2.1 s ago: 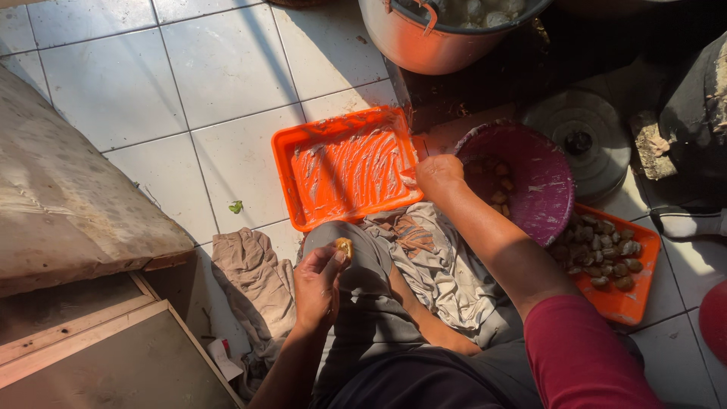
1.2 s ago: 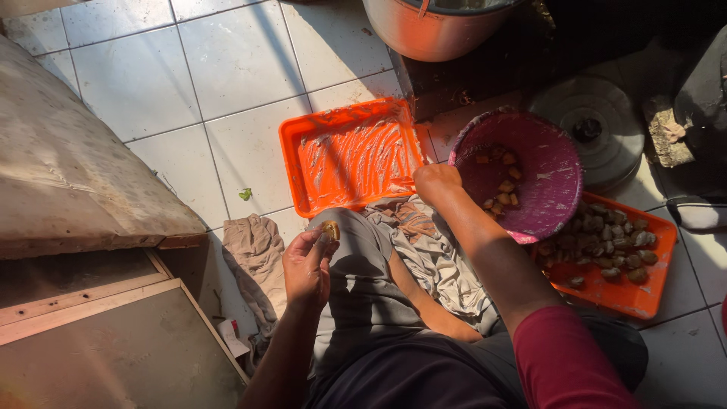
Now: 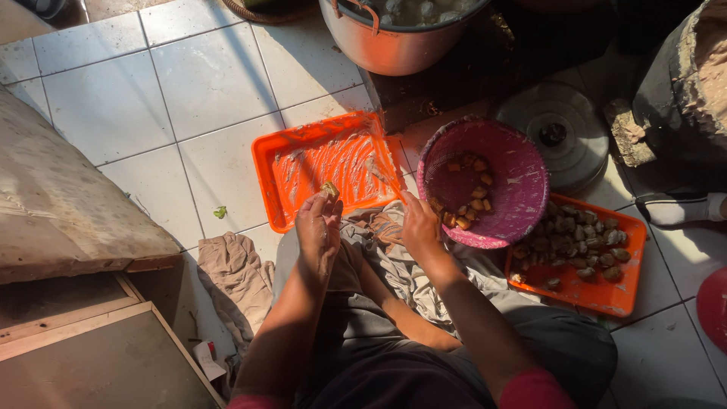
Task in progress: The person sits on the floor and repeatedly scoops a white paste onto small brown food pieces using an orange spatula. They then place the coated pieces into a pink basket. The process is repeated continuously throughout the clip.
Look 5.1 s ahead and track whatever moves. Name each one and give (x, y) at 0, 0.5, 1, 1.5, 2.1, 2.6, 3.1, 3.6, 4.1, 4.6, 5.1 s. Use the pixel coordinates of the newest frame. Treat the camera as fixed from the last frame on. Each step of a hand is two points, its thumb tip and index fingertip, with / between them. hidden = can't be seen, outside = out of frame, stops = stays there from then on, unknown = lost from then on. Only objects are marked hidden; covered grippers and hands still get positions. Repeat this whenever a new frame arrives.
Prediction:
orange plastic spatula: (392, 180) (389, 177) (361, 198) (329, 199) (414, 228) (419, 260) (419, 236) (369, 146) (343, 180) (358, 198) (423, 223)
small brown food piece: (329, 191) (336, 173) (258, 226) (265, 223) (382, 215) (389, 214) (365, 218) (308, 235) (274, 244) (276, 221) (389, 211)
left hand: (322, 194)/(321, 196) (329, 178)/(328, 178) (250, 235)/(252, 231) (259, 231)/(260, 228) (373, 224)/(374, 221) (379, 222)/(382, 219) (354, 221)/(358, 221) (296, 247)/(300, 242) (263, 253)/(268, 249) (265, 226)/(269, 224) (380, 217)/(382, 214)
right hand: (408, 207)/(405, 192) (407, 203)/(402, 191) (384, 194)/(371, 191) (359, 210)/(350, 202) (429, 258)/(428, 241) (443, 303)/(444, 275) (452, 260)/(441, 240) (378, 168)/(379, 149) (368, 186)/(354, 176) (384, 205)/(373, 200) (446, 254)/(441, 236)

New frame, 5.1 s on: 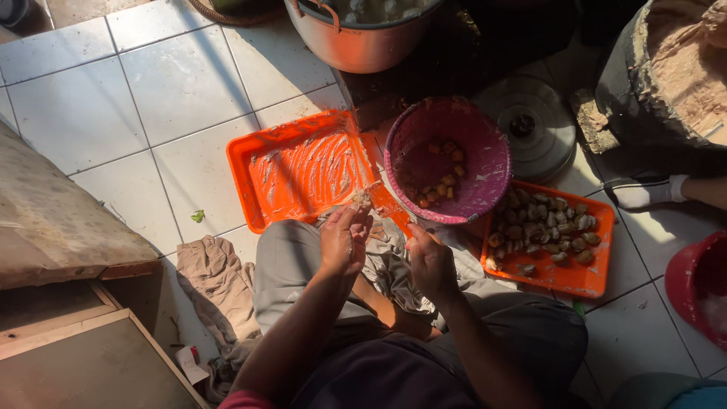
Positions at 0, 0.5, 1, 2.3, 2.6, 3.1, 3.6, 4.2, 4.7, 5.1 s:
orange plastic spatula: (393, 211) (422, 243) (456, 249) (623, 269) (613, 270) (601, 260) (573, 234) (565, 229) (551, 232) (541, 232)
small brown food piece: (360, 202) (398, 204) (425, 244) (478, 253) (486, 247) hidden hidden hidden hidden hidden
left hand: (352, 209)/(354, 205) (387, 208)/(391, 206) (418, 238)/(422, 239) (474, 252)/(474, 247) (487, 253)/(487, 247) (543, 234)/(534, 227) (393, 189)/(371, 172) (421, 188)/(424, 179) (424, 195)/(423, 186) (465, 210)/(465, 193)
right hand: (416, 241)/(412, 224) (446, 284)/(444, 256) (490, 275)/(479, 253) (586, 286)/(600, 279) (578, 285)/(589, 282) (569, 279)/(578, 272) (554, 258)/(555, 246) (545, 252)/(550, 242) (538, 254)/(540, 248) (517, 251)/(515, 250)

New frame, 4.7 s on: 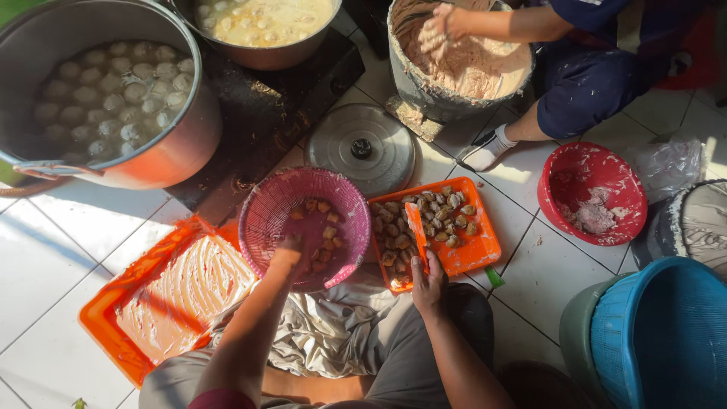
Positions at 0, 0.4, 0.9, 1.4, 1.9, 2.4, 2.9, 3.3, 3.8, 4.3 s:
orange plastic spatula: (418, 233) (403, 242) (288, 285) (239, 296) (233, 313) (227, 270) (222, 281) (217, 241) (158, 292) (175, 339)
small brown food piece: hidden (310, 260) (281, 296) (251, 333) (163, 352) (130, 361) (122, 353) (84, 385) outside (120, 394)
left hand: (309, 250)/(304, 241) (322, 262)/(311, 249) (294, 336)/(285, 317) (246, 349)/(245, 344) (156, 367)/(169, 347) (130, 372)/(127, 371) (129, 363)/(122, 361) (87, 402)/(82, 393) outside (121, 400)/(120, 401)
right hand: (416, 258)/(419, 250) (392, 269)/(392, 268) (297, 312)/(297, 311) (258, 327)/(257, 329) (261, 335)/(255, 323) (242, 290)/(236, 274) (242, 281)/(235, 265) (233, 260)/(229, 240) (192, 291)/(177, 283) (205, 319)/(187, 325)

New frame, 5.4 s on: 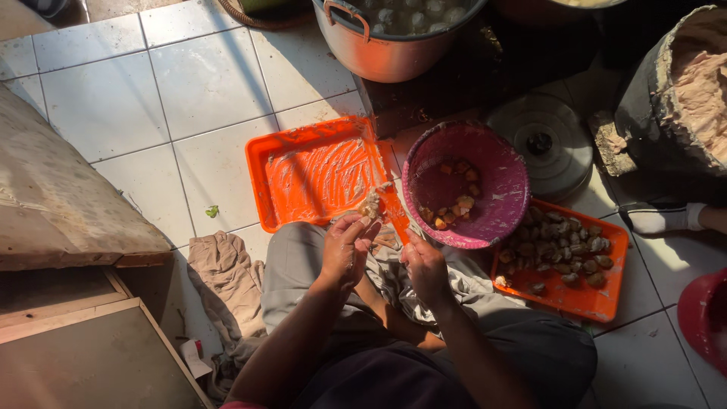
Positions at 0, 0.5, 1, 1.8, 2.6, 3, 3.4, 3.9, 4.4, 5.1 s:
orange plastic spatula: (396, 212) (425, 239) (451, 251) (440, 256) (467, 258) (476, 259) (436, 252) (487, 257) (443, 269) (475, 273)
small brown food piece: (369, 209) (408, 215) (398, 219) (409, 244) (417, 236) (416, 234) (417, 233) (419, 232) (426, 224) (439, 243)
left hand: (363, 220)/(360, 216) (406, 225)/(409, 220) (388, 227)/(397, 223) (400, 243)/(411, 237) (399, 238)/(410, 236) (400, 236)/(415, 234) (412, 241)/(432, 243) (406, 235)/(412, 236) (414, 233)/(430, 234) (436, 255)/(439, 236)
right hand: (409, 247)/(405, 229) (429, 272)/(433, 247) (467, 294)/(465, 269) (479, 287)/(466, 266) (493, 288)/(490, 271) (499, 292)/(497, 272) (469, 274)/(451, 270) (505, 298)/(501, 281) (463, 303)/(469, 283) (492, 309)/(494, 286)

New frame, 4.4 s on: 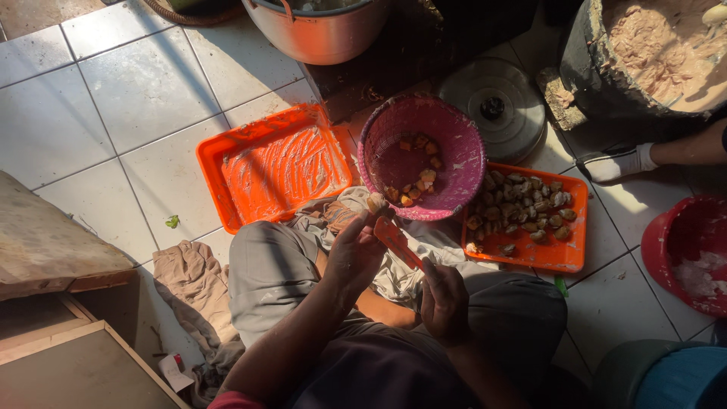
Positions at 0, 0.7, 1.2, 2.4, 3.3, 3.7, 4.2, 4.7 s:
orange plastic spatula: (400, 245) (432, 245) (442, 248) (473, 230) (543, 186) (497, 216) (471, 216) (435, 208)
small brown food piece: (375, 203) (393, 221) (401, 219) (450, 247) hidden hidden hidden hidden
left hand: (363, 214)/(380, 213) (391, 233)/(392, 214) (396, 227)/(393, 211) (443, 254)/(449, 243) (395, 195)/(390, 175) (403, 136)/(414, 115) (417, 181)/(421, 172) (418, 225)/(427, 237)
right hand: (423, 276)/(425, 255) (452, 277)/(450, 254) (468, 275)/(468, 257) (449, 259)/(453, 241) (506, 203)/(510, 194) (466, 230)/(475, 218) (457, 227)/(457, 219) (428, 230)/(431, 221)

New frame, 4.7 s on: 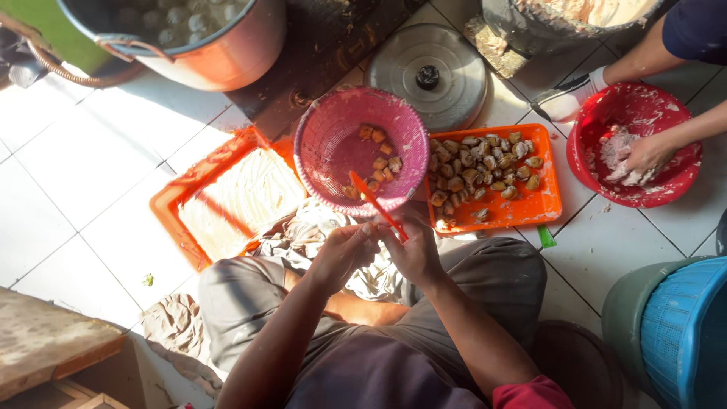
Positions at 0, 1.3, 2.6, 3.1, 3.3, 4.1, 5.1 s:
orange plastic spatula: (378, 206) (284, 215) (261, 167) (287, 205) (274, 219) (273, 239) (339, 235)
small brown food piece: hidden (279, 255) (163, 291) (165, 307) (155, 315) (230, 248) (278, 232)
left hand: (368, 226)/(381, 236) (274, 265)/(274, 259) (159, 300)/(158, 302) (159, 313)/(159, 315) (150, 324)/(150, 325) (224, 260)/(222, 256) (272, 241)/(280, 237)
right hand: (377, 230)/(378, 220) (285, 241)/(283, 249) (274, 192)/(278, 194) (298, 188)/(302, 193) (284, 206)/(288, 209) (299, 258)/(294, 247) (374, 264)/(361, 246)

